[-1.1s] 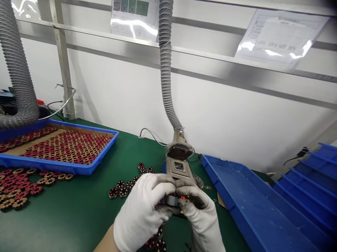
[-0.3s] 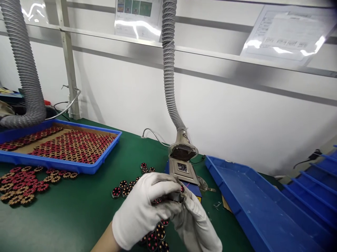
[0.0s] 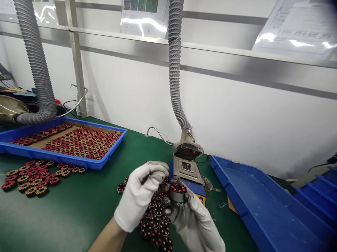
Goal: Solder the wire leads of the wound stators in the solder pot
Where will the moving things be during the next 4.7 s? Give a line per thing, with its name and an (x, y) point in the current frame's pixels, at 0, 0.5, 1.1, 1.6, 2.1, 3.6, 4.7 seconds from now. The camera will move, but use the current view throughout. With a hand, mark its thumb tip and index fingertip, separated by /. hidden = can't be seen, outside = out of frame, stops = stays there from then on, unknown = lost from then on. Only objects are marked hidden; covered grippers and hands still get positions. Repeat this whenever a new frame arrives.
left hand: (167, 179)/(173, 178) (163, 177)/(169, 177) (171, 191)/(178, 187) (182, 207)/(185, 182) (168, 185)/(174, 186) (166, 191)/(176, 188) (166, 179)/(167, 172)
right hand: (186, 194)/(180, 179) (180, 192)/(176, 177) (176, 192)/(175, 180) (194, 186)/(185, 183) (186, 191)/(177, 184) (191, 196)/(184, 183) (175, 201)/(188, 201)

